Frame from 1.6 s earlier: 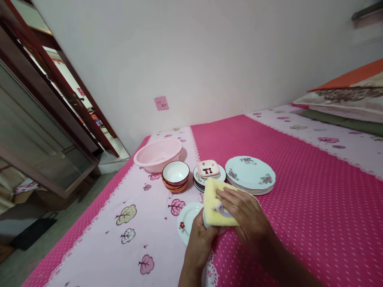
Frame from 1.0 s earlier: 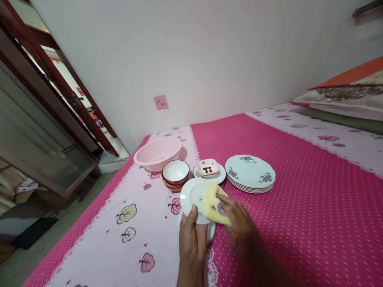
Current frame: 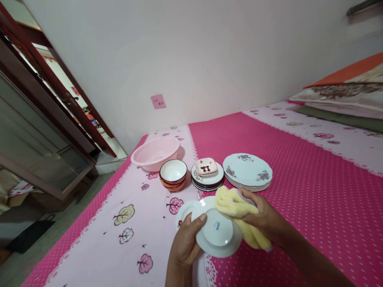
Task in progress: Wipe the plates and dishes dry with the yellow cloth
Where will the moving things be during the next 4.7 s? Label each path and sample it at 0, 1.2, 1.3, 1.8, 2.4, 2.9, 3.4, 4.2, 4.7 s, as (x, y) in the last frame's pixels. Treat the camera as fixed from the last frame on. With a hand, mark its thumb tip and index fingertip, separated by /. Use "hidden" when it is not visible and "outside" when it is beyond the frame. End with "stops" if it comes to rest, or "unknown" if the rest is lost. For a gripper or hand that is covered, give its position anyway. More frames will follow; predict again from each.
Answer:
yellow cloth: (241, 212) (215, 220) (217, 216) (224, 199) (245, 209) (244, 199) (226, 214) (231, 196) (216, 222)
small white plate with red flowers: (217, 226) (209, 205) (214, 206) (220, 213) (214, 206) (223, 220) (209, 206) (216, 206) (201, 202)
left hand: (206, 213)/(210, 209) (190, 201)/(210, 200) (192, 203)/(212, 202) (212, 210)/(214, 197) (203, 208)/(201, 193) (212, 209)/(215, 202) (194, 201)/(209, 193) (199, 202)/(208, 191) (187, 201)/(203, 195)
right hand: (235, 213)/(225, 197) (212, 230)/(200, 218) (217, 224)/(202, 213) (233, 206)/(223, 193) (231, 196)/(228, 189) (236, 194)/(238, 186) (225, 225)/(212, 212) (240, 201)/(230, 194) (216, 228)/(204, 218)

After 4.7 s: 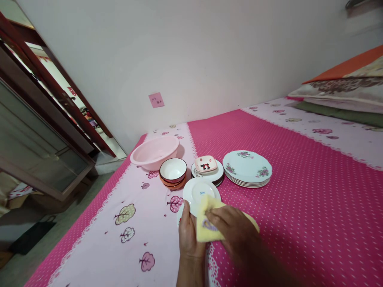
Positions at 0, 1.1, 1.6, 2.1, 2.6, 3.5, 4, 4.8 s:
yellow cloth: (217, 219) (246, 215) (221, 215) (221, 203) (219, 212) (227, 213) (225, 208) (244, 200)
small white plate with red flowers: (202, 199) (220, 207) (206, 205) (214, 210) (212, 208) (200, 203) (209, 211) (226, 227)
left hand: (188, 199)/(203, 192) (200, 200)/(206, 195) (190, 196)/(212, 192) (194, 199)/(211, 193) (193, 201)/(210, 197) (181, 200)/(200, 190) unknown
right hand: (217, 225)/(204, 216) (231, 196)/(227, 191) (219, 224)/(206, 219) (229, 216)/(218, 211) (211, 231)/(202, 224) (225, 229)/(208, 220) (215, 220)/(205, 213) (233, 194)/(232, 185)

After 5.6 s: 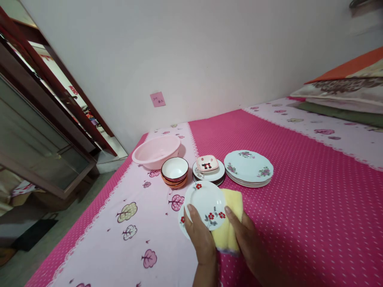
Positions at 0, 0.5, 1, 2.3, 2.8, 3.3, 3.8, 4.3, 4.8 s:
yellow cloth: (229, 221) (253, 204) (232, 229) (234, 219) stops
small white plate with red flowers: (205, 206) (225, 204) (210, 195) (244, 160) (246, 161) stops
small white plate with red flowers: (186, 222) (186, 222) (186, 222) (186, 222) (186, 222) (186, 222) (186, 222) (200, 219) (195, 219)
left hand: (188, 203)/(187, 202) (211, 199)/(212, 206) (196, 197)/(197, 202) (231, 157)/(228, 158) (235, 157)/(233, 158) unknown
right hand: (226, 205)/(221, 204) (240, 192)/(239, 188) (233, 204)/(227, 201) (233, 196)/(228, 190) (233, 197)/(228, 191) (233, 197)/(228, 192) (234, 198)/(230, 199) (233, 200)/(231, 201) (234, 200)/(232, 201)

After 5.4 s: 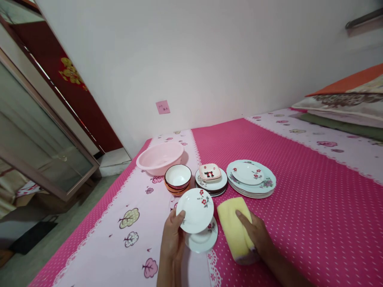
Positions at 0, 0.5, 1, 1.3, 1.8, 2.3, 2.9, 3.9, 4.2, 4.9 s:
yellow cloth: (237, 230) (237, 230) (237, 229) (237, 229) (254, 207) (246, 224) (247, 204) (234, 211) (243, 218) (242, 209)
small white plate with red flowers: (195, 210) (196, 216) (200, 213) (198, 213) (197, 213) (197, 213) (204, 215) (222, 224) (212, 216) (228, 222)
left hand: (187, 210)/(186, 209) (185, 208)/(194, 201) (184, 209)/(196, 201) (179, 208)/(193, 201) (180, 207)/(191, 201) (178, 207)/(193, 201) (182, 207)/(200, 202) (203, 211)/(217, 206) (194, 210)/(211, 204) (205, 214)/(222, 205)
right hand: (237, 209)/(235, 213) (236, 210)/(235, 213) (236, 210)/(235, 212) (239, 207)/(235, 211) (257, 195)/(251, 191) (250, 240)/(235, 223) (251, 204)/(244, 194) (228, 223)/(216, 214) (234, 230)/(222, 223) (234, 219)/(218, 207)

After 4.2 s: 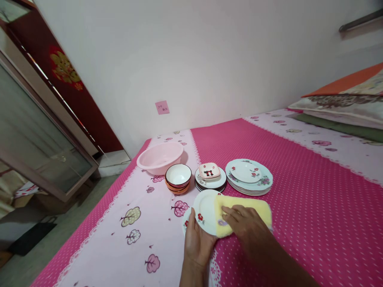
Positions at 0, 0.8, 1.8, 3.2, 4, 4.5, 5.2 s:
yellow cloth: (241, 214) (241, 205) (242, 206) (248, 216) (231, 216) (242, 209) (231, 235)
small white plate with red flowers: (212, 212) (227, 218) hidden (235, 244) (209, 222) (224, 228) (212, 219)
left hand: (195, 207)/(211, 201) (205, 210)/(221, 202) unknown
right hand: (233, 225)/(222, 220) (233, 214)/(218, 204) (230, 216)/(217, 205) (236, 208)/(226, 199) (224, 210)/(221, 204) (232, 208)/(223, 200) (222, 222)/(219, 211)

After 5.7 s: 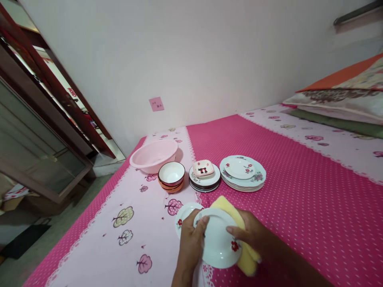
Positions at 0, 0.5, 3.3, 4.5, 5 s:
yellow cloth: (241, 233) (226, 235) (225, 227) (238, 210) (225, 240)
small white plate with red flowers: (218, 238) (206, 218) hidden (220, 217) (208, 210)
left hand: (209, 215)/(209, 222) (192, 207)/(193, 207) unknown
right hand: (226, 227)/(215, 215) (217, 222)/(213, 212) (221, 238)/(203, 226) (234, 218)/(218, 207) (228, 243)/(211, 234)

